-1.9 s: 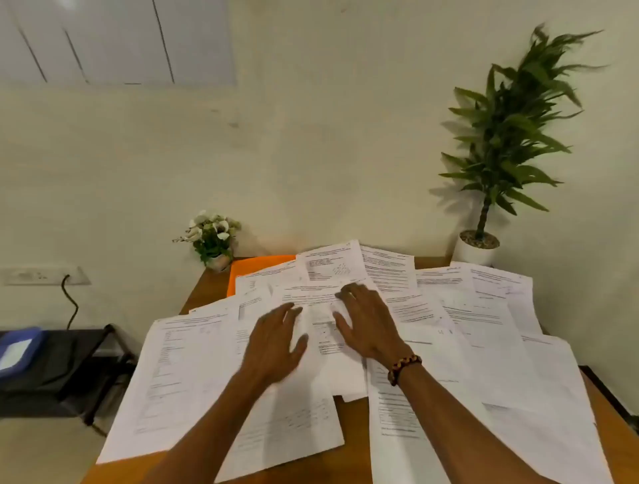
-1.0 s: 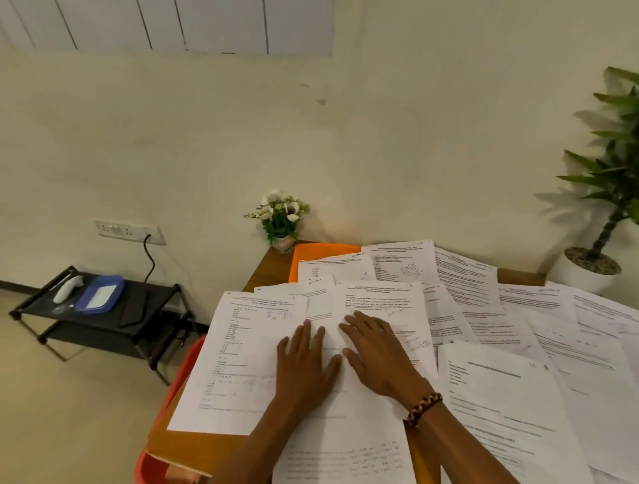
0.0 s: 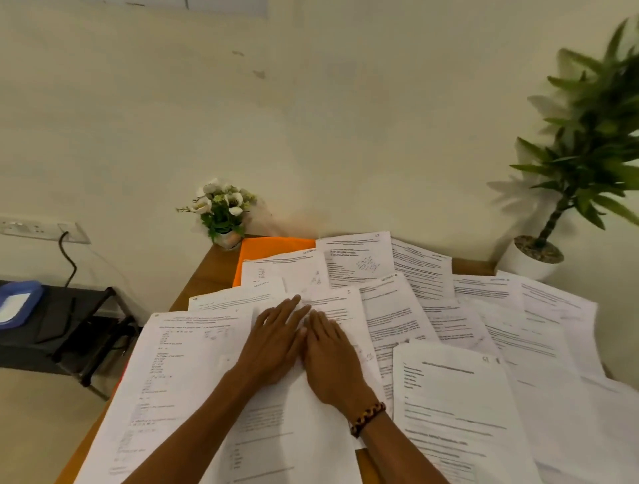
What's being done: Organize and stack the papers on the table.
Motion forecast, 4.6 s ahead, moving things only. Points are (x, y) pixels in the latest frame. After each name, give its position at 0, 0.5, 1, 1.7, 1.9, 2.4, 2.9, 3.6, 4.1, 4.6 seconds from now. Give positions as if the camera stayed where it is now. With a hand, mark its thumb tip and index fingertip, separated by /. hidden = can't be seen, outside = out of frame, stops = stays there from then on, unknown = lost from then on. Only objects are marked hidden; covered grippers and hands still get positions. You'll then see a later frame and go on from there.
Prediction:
stack of printed papers with a grid diagram on the top sheet: (454, 324) (454, 324) (454, 324) (454, 324) (454, 324) (454, 324) (454, 324) (454, 324) (469, 345) (520, 317)
left hand: (304, 328)/(308, 304) (331, 329)/(326, 315) (357, 324)/(353, 307) (342, 328)/(340, 307) (348, 319)/(341, 299) (377, 309)/(369, 284) (406, 308)/(402, 285) (430, 322)/(416, 293) (444, 330)/(430, 299) (444, 344)/(419, 293)
right hand: (304, 347)/(305, 322) (342, 328)/(348, 307) (364, 318)/(376, 298) (310, 296)/(311, 283) (321, 287)/(321, 283) (376, 288)/(377, 278) (402, 304)/(410, 281) (469, 307)/(468, 293) (462, 327)/(472, 334) (575, 293)/(567, 296)

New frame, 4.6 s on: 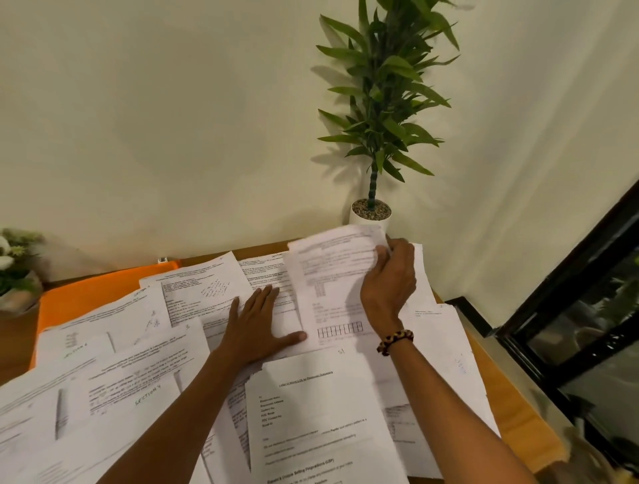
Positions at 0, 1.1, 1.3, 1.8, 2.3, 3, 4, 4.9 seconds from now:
stack of printed papers with a grid diagram on the top sheet: (336, 291) (230, 373) (185, 458) (208, 479) (206, 477) (230, 394) (51, 469) outside
printed sheet with dense text: (237, 404) (237, 404) (237, 404) (237, 404) (189, 356) hidden hidden hidden
left hand: (303, 331)/(276, 286) (210, 210)/(181, 243) (203, 288)/(178, 314) (219, 357)/(206, 376) (219, 357)/(210, 374) (207, 282)/(203, 287) (3, 256)/(33, 253) (74, 483)/(88, 479)
right hand: (388, 247)/(384, 251) (274, 251)/(297, 267) (253, 312)/(266, 309) (268, 344)/(272, 341) (262, 318)/(271, 316) (253, 258)/(262, 280) (78, 310)/(110, 288) (158, 455)/(171, 453)

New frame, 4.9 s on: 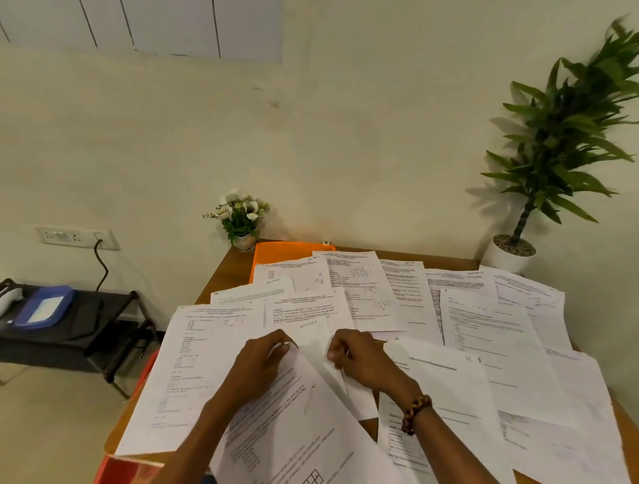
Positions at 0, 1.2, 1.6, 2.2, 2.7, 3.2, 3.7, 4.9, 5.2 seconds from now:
stack of printed papers with a grid diagram on the top sheet: (300, 434) (314, 415) (313, 414) (359, 398) (347, 407) (318, 427) (315, 437) (311, 426) (288, 425)
printed sheet with handwritten notes: (315, 319) (324, 322) (357, 296) (398, 316) hidden hidden hidden hidden hidden
white printed sheet: (303, 385) (303, 385) (303, 385) (303, 385) (303, 385) (303, 385) (333, 334) hidden hidden
left hand: (287, 345)/(294, 346) (311, 334)/(317, 338) (311, 326)/(318, 331) (338, 297)/(340, 296) (336, 300)/(336, 295) (309, 334)/(312, 328) (321, 347)/(321, 349) (317, 333)/(307, 345) (289, 333)/(276, 349)
right hand: (329, 353)/(335, 356) (338, 322)/(347, 320) (403, 280)/(398, 283) (423, 267)/(425, 280) (372, 333)/(382, 341) (345, 342)/(351, 347) (344, 357)/(347, 350) (326, 358)/(325, 341) (311, 337)/(308, 354)

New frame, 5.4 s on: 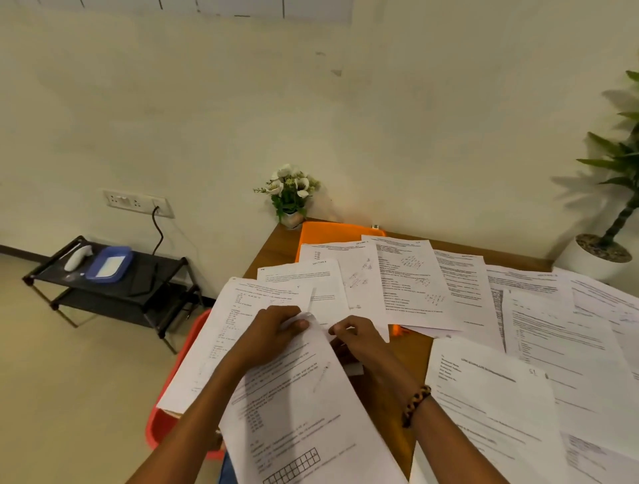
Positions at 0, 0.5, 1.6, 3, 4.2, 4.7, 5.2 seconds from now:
stack of printed papers with a grid diagram on the top sheet: (300, 409) (285, 408) (299, 377) (300, 357) (317, 332) (320, 331) (313, 336)
printed question sheet: (225, 334) (246, 318) hidden hidden hidden hidden hidden
white printed sheet: (312, 282) (312, 282) (312, 282) (338, 299) hidden hidden hidden
printed sheet with pencil scribbles: (351, 277) (351, 277) (351, 277) (351, 277) (359, 262) hidden hidden
left hand: (307, 320)/(297, 333) (300, 326)/(291, 339) (310, 289)/(307, 292) (311, 281)/(308, 288) (326, 259)/(323, 266) (332, 258)/(330, 229) (330, 257)/(328, 251)
right hand: (334, 326)/(332, 334) (309, 313)/(321, 312) (325, 296)/(325, 306) (335, 278)/(345, 280) (367, 269)/(377, 269) (356, 281)/(352, 281) (327, 287)/(340, 270)

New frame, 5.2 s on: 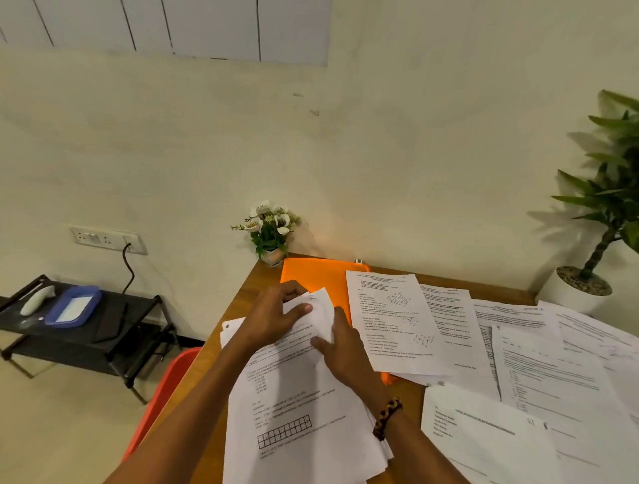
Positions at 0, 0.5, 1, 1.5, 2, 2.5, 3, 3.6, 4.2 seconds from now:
stack of printed papers with a grid diagram on the top sheet: (295, 394) (297, 366) (303, 319) (312, 330) (311, 325) (303, 336) (318, 339) (312, 344) (321, 328)
left hand: (312, 303)/(310, 296) (252, 315)/(236, 302) (276, 299)/(270, 285) (285, 315)/(283, 304) (290, 339)/(289, 328) (270, 327)/(221, 290) (257, 316)/(265, 329) (291, 363)/(282, 343) (283, 379)/(281, 368)
right hand: (309, 336)/(323, 314) (329, 311)/(334, 292) (337, 271)/(355, 246) (337, 323)/(337, 305) (323, 343)/(332, 325) (354, 336)/(350, 321) (372, 321)/(382, 316) (350, 351)/(362, 330) (352, 362)/(361, 350)

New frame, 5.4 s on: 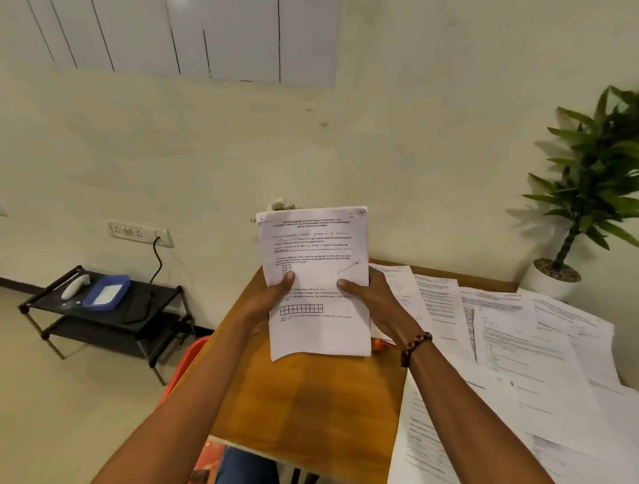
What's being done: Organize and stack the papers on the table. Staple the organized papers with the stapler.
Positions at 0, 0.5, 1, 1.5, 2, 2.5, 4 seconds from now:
stack of printed papers with a grid diagram on the top sheet: (316, 282) (315, 286) (330, 326) (384, 395) (446, 429) (518, 468) (509, 473)
left hand: (297, 275)/(301, 265) (305, 294)/(301, 283) (307, 282)/(311, 282) (387, 312)/(392, 308) (476, 340)/(480, 342) (563, 387)/(558, 394) (563, 396)/(553, 398)
right hand: (337, 284)/(339, 267) (335, 300)/(341, 290) (349, 338)/(351, 314) (430, 354)/(442, 335) (549, 389)/(549, 392) outside outside

